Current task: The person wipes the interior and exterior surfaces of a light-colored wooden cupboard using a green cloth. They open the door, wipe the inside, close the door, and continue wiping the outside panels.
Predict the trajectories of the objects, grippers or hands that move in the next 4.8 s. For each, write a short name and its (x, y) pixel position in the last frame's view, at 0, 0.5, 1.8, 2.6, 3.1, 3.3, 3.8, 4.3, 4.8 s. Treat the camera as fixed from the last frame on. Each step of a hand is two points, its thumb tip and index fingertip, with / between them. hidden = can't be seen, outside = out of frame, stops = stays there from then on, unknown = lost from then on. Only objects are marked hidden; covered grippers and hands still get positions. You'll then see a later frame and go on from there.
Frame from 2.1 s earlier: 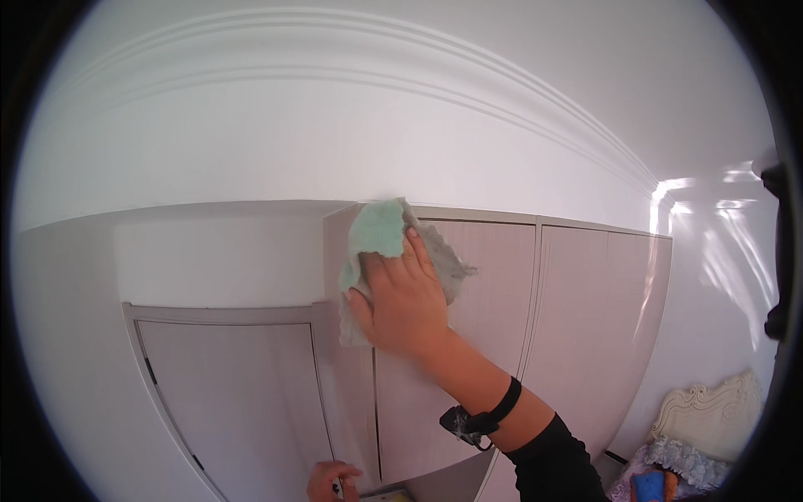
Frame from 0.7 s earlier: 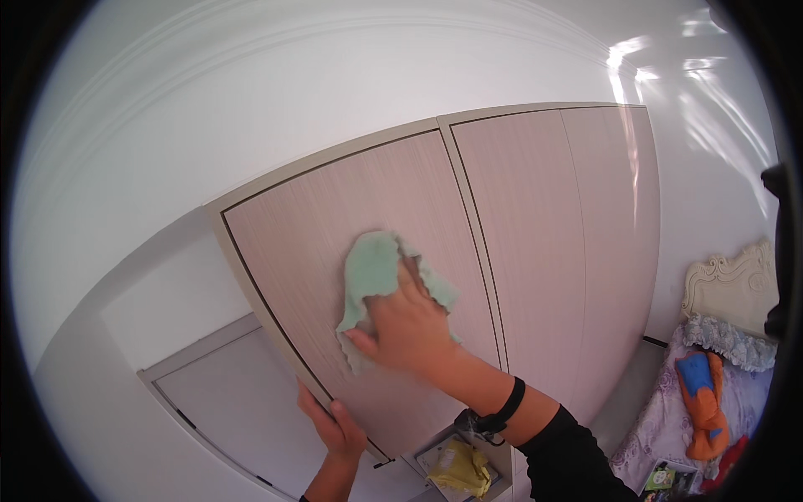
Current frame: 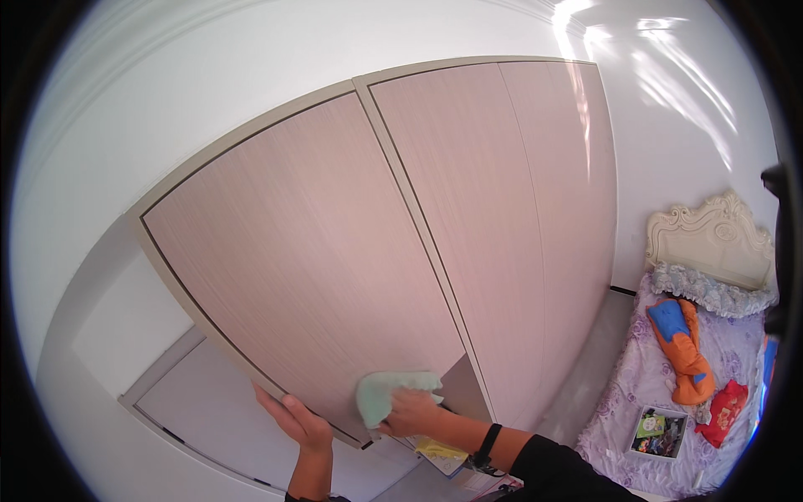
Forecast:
green cloth: (386, 392) (440, 357) (486, 102) (397, 146) (399, 143) (382, 119) (476, 114) (518, 174) (446, 222)
left hand: (285, 399)/(257, 373) (285, 399)/(256, 375) (289, 398)/(255, 381) (293, 395)/(261, 375) (297, 395)/(263, 377) (293, 398)/(260, 377) (299, 402)/(255, 389) stops
right hand: (373, 420)/(373, 400) (417, 378)/(419, 349) (462, 102)/(480, 90) (365, 182)/(378, 138) (366, 175)/(383, 131) (353, 155)/(373, 111) (452, 131)/(470, 106) (508, 167)/(520, 161) (414, 257)/(433, 219)

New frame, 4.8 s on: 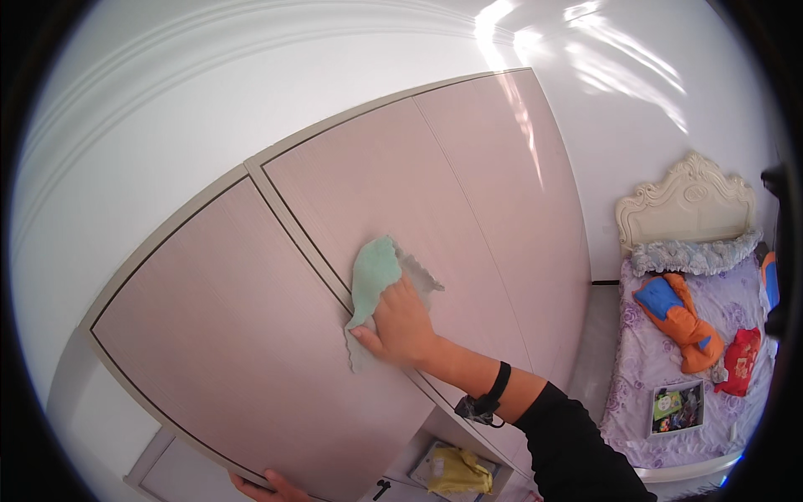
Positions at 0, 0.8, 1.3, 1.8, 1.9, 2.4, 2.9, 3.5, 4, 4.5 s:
green cloth: (380, 282) (502, 319) (420, 286) (330, 265) (352, 285) (431, 341) (493, 359) (516, 373) (434, 334) (371, 310)
left hand: (268, 466)/(232, 463) (260, 470)/(225, 469) (266, 467)/(230, 461) (262, 467)/(228, 464) (259, 469)/(228, 465) (256, 473)/(223, 469) (247, 479)/(215, 482) (254, 470)/(225, 465) (264, 470)/(230, 462) (264, 469)/(231, 462)
right hand: (353, 325)/(367, 281) (495, 312)/(501, 308) (389, 309)/(413, 282) (294, 309)/(319, 265) (314, 326)/(336, 280) (402, 373)/(421, 334) (480, 362)/(491, 348) (491, 370)/(493, 350) (430, 355)/(425, 322) (358, 346)/(362, 308)

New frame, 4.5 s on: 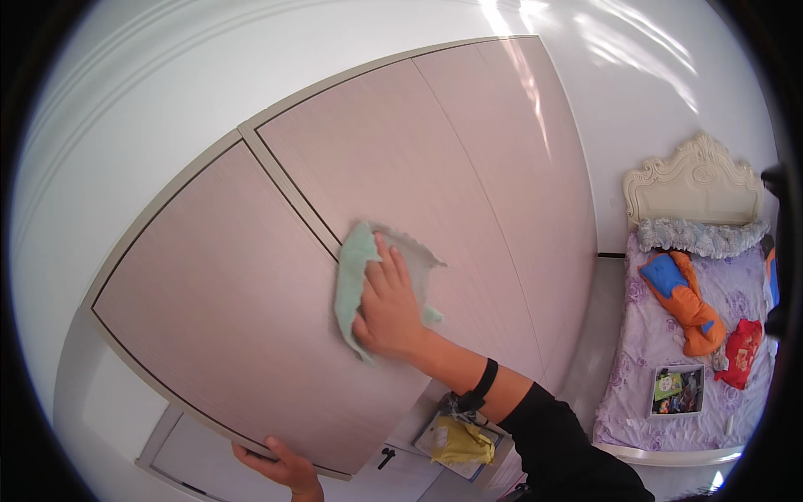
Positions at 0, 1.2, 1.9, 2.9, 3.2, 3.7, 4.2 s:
green cloth: (370, 274) (497, 208) (490, 369) (476, 353) (498, 379) (471, 213) (330, 154)
left hand: (266, 439)/(235, 433) (255, 452)/(225, 451) (260, 443)/(236, 442) (253, 447)/(226, 447) (254, 449)/(227, 452) (276, 446)/(244, 437) (291, 436)/(252, 427)
right hand: (357, 310)/(361, 271) (490, 201)/(503, 188) (486, 362)/(498, 351) (464, 357)/(480, 336) (496, 363)/(502, 357) (457, 211)/(468, 190) (309, 166)/(326, 133)

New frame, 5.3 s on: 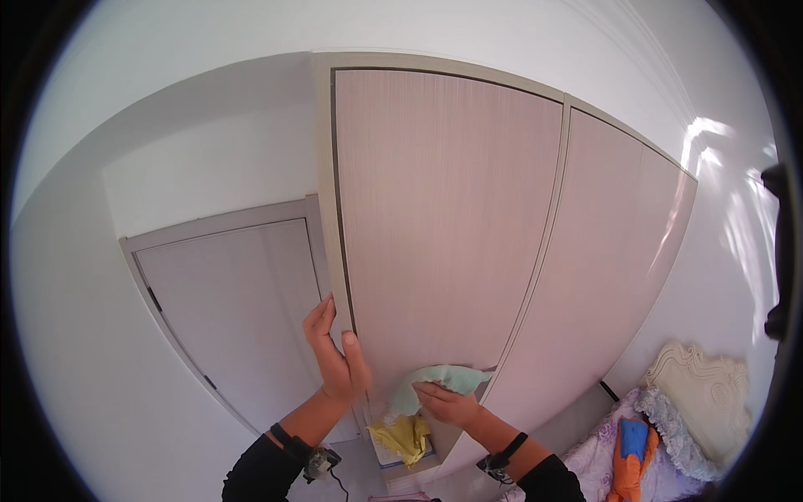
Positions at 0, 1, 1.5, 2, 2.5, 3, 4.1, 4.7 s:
green cloth: (435, 382) (494, 434) (456, 435) (423, 465) (431, 467) (457, 448) (583, 158) (623, 162)
left hand: (350, 335)/(328, 303) (351, 331)/(327, 299) (441, 439)/(436, 431) (416, 443)/(416, 444) (407, 437)/(420, 432) (416, 436)/(417, 428) (355, 316)/(297, 275) (355, 322)/(295, 277)
right hand: (427, 400)/(415, 392) (530, 406)/(500, 398) (469, 444)/(457, 415) (441, 463)/(431, 459) (463, 456)/(442, 450) (453, 445)/(457, 418) (570, 177)/(597, 124) (617, 151)/(637, 143)

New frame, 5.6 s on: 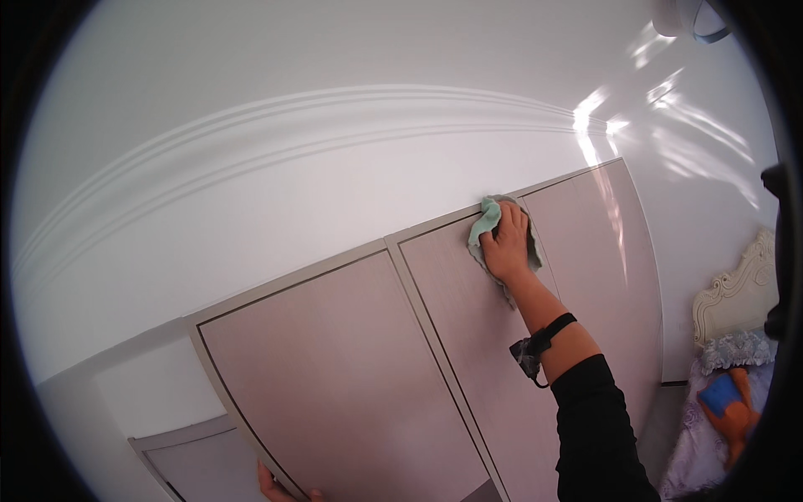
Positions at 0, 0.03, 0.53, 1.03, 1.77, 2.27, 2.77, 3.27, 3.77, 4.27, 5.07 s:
green cloth: (493, 228) (501, 227) (444, 265) (416, 353) (516, 236) (519, 269) (439, 377) (458, 309) (436, 271) (449, 302) (464, 325)
left hand: (316, 487)/(262, 462) (316, 487)/(263, 462) (320, 487)/(267, 460) (320, 484)/(268, 460) (317, 479)/(261, 464) (322, 479)/(266, 462) (325, 478)/(271, 458) (327, 484)/(274, 460) (333, 484)/(276, 463) stops
right hand: (485, 228)/(494, 205) (493, 225)/(503, 202) (429, 277)/(430, 233) (391, 391)/(373, 344) (503, 236)/(510, 202) (505, 266)/(520, 236) (425, 396)/(410, 340) (444, 326)/(439, 271) (413, 267)/(441, 227) (430, 311)/(449, 254) (444, 331)/(465, 276)

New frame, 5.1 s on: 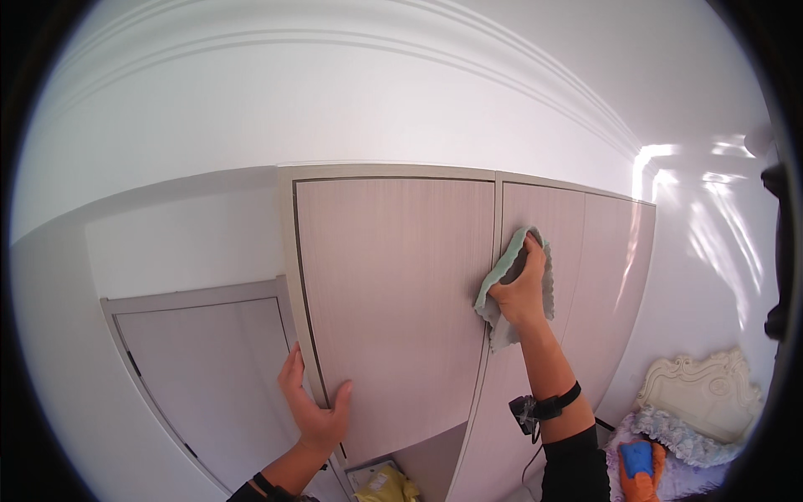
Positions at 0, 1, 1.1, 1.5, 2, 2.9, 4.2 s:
green cloth: (509, 274) (502, 332) (500, 337) (551, 292) (548, 319) (541, 364) (382, 322)
left hand: (344, 387)/(296, 354) (320, 384)/(273, 357) (315, 384)/(271, 358) (316, 384)/(259, 360) (321, 385)/(262, 358) (319, 383)/(262, 359) (348, 391)/(318, 360)
right hand: (492, 272)/(527, 233) (478, 337)/(505, 300) (478, 344)/(504, 307) (542, 288)/(565, 264) (543, 310)/(563, 296) (535, 358)/(555, 346) (369, 345)/(367, 290)

